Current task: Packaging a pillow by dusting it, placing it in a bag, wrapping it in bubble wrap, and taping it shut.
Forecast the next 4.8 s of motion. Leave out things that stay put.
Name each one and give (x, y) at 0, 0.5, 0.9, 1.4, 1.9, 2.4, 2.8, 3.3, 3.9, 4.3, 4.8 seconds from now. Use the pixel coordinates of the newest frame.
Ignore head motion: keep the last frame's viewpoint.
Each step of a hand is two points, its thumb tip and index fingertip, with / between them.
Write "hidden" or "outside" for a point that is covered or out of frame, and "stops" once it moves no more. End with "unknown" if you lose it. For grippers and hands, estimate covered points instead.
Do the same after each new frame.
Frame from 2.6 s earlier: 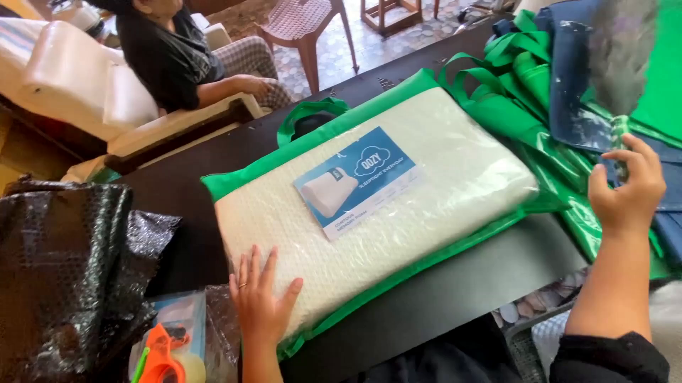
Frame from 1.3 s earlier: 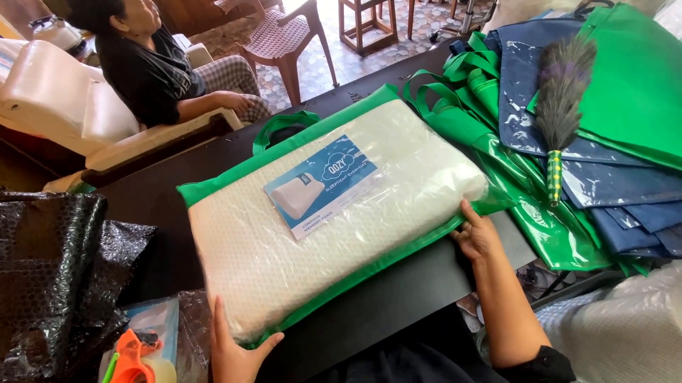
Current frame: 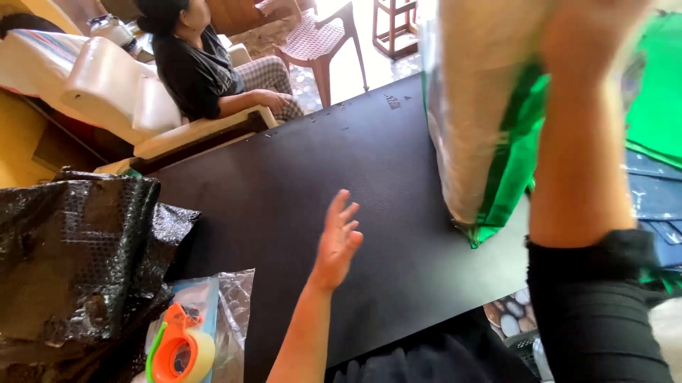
pillow in green carry bag: (488, 112) (363, 168) (365, 190) (350, 193) stops
feather duster: (591, 126) (591, 126) (591, 126) (591, 126) (590, 129) (437, 102) (308, 187) (307, 210) (315, 220) (319, 151) (400, 110)
left hand: (359, 233)/(342, 191) (198, 271)/(187, 236) (221, 299)/(210, 282) (278, 257)/(250, 234) (255, 273)/(241, 252) (251, 275)/(226, 256) (254, 277)/(233, 257) (253, 274)/(238, 264) (253, 275)/(232, 261) (249, 275)/(231, 256) (263, 269)/(234, 245)
right hand: outside (252, 246)/(226, 238) (320, 266)/(307, 237) (470, 186)/(483, 165) (588, 178)/(619, 193) (490, 175)/(488, 158) (402, 179)/(395, 170) (407, 192)/(399, 183) (405, 196)/(397, 189) (412, 172)/(407, 164) (466, 142)/(466, 138)

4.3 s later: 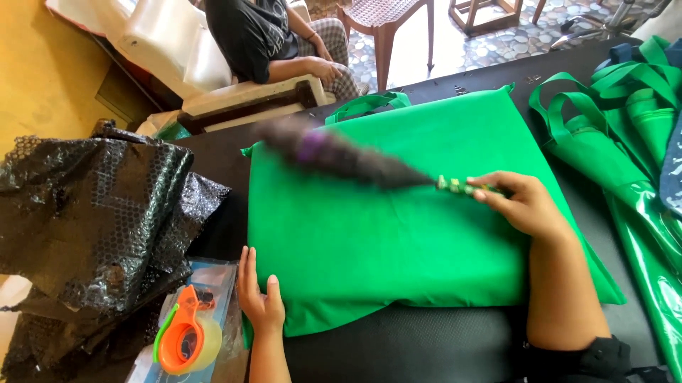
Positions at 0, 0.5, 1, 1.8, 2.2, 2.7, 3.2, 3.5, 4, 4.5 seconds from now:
feather duster: (368, 167) (483, 122) (457, 139) (460, 131) (510, 152) (467, 232) (457, 197) (500, 134) (457, 191) (435, 213)
left hand: (268, 276)/(252, 251) (282, 274)/(256, 242) (300, 237)/(283, 213) stops
right hand: (476, 196)/(471, 185) (557, 170)/(557, 165) (560, 173)/(562, 173) (575, 174)/(576, 176) (643, 190)/(643, 208) (608, 209)/(610, 215) (607, 198)/(606, 204) (621, 176)/(624, 199) (592, 187)/(600, 203) (573, 196)/(576, 201)

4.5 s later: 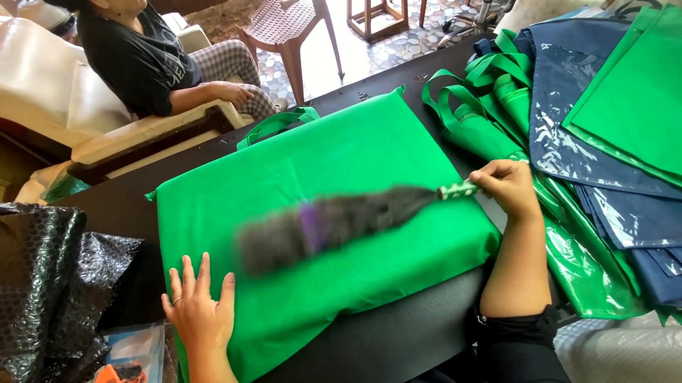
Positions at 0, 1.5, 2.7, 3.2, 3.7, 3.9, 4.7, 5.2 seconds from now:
pillow in green carry bag: (320, 229) (320, 229) (511, 153) (540, 151) (524, 159) (500, 154) stops
feather duster: (357, 218) (443, 132) (408, 72) stops
black bubble wrap sheet: (34, 293) (34, 293) (34, 293) (34, 293) (34, 293) (34, 293) outside (53, 206)
left hand: (232, 278)/(206, 255) (202, 294)/(182, 272) (416, 253)/(380, 225) (504, 248)/(453, 196) (466, 260)/(448, 215) (374, 264)/(372, 243) outside (166, 272)/(171, 258)
right hand: (470, 175)/(474, 179) (489, 186)/(489, 181) unknown

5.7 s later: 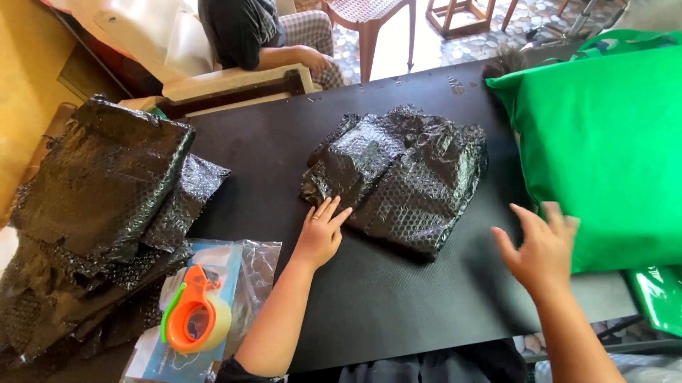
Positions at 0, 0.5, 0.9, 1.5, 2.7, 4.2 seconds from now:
black bubble wrap sheet: (396, 179) (386, 172) (341, 226) (350, 212) (392, 204) (344, 215)
left hand: (335, 228)/(350, 208) (289, 204)/(291, 188) (268, 202)/(274, 185) (303, 218)/(293, 195) (272, 220)/(258, 201) (216, 250)/(215, 237)
right hand: (495, 231)/(512, 206) (411, 214)/(403, 187) (388, 290)/(399, 305) (383, 299)/(393, 243) (485, 224)/(461, 227) (429, 270)/(428, 236)

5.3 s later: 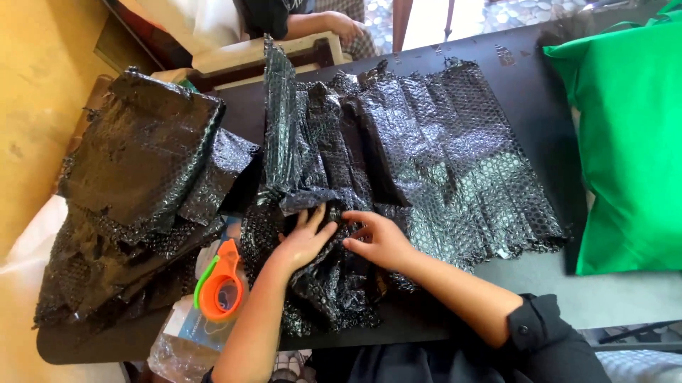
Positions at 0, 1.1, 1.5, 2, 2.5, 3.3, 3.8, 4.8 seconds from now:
black bubble wrap sheet: (394, 186) (374, 182) (377, 189) (360, 192) (389, 187) (400, 198) (406, 200) (397, 152)
left hand: (337, 220)/(325, 205) (313, 253)/(295, 201) (346, 300)/(328, 229) (333, 297)/(315, 229) (330, 286)/(309, 228) (327, 278)/(318, 218) (344, 175)/(344, 167) (386, 200)/(377, 164)
right hand: (346, 243)/(341, 214) (543, 196)/(543, 166) (404, 228)/(443, 176) (480, 164)/(470, 159) (547, 198)/(544, 198) (607, 199)/(616, 165) (512, 182)/(501, 165) (508, 147)/(520, 118)

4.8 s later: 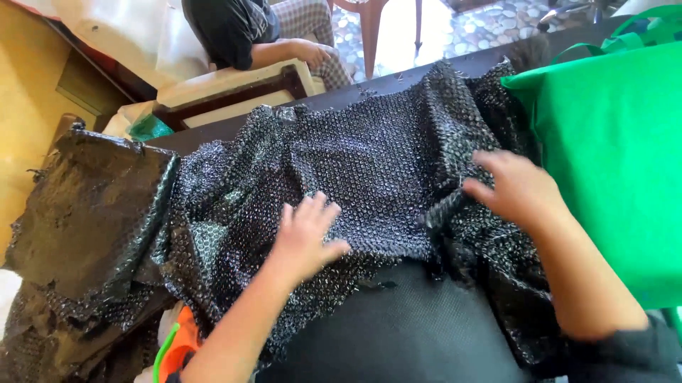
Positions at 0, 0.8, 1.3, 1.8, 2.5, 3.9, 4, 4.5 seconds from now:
black bubble wrap sheet: (357, 197) (349, 225) (333, 231) (329, 238) (314, 254) (345, 247) stops
left hand: (348, 249)/(338, 209) (217, 335)/(215, 325) (144, 333)/(126, 312) (212, 331)/(171, 309) (452, 254)/(447, 225) (484, 302)/(467, 250) (464, 311)/(442, 253) (439, 324)/(422, 258)
right hand: (468, 186)/(478, 155) (499, 307)/(503, 283) (492, 309)/(489, 278) (471, 320)/(468, 296) (487, 304)/(507, 253) (486, 315)/(502, 269) (490, 312)/(505, 267) (583, 277)/(597, 242)

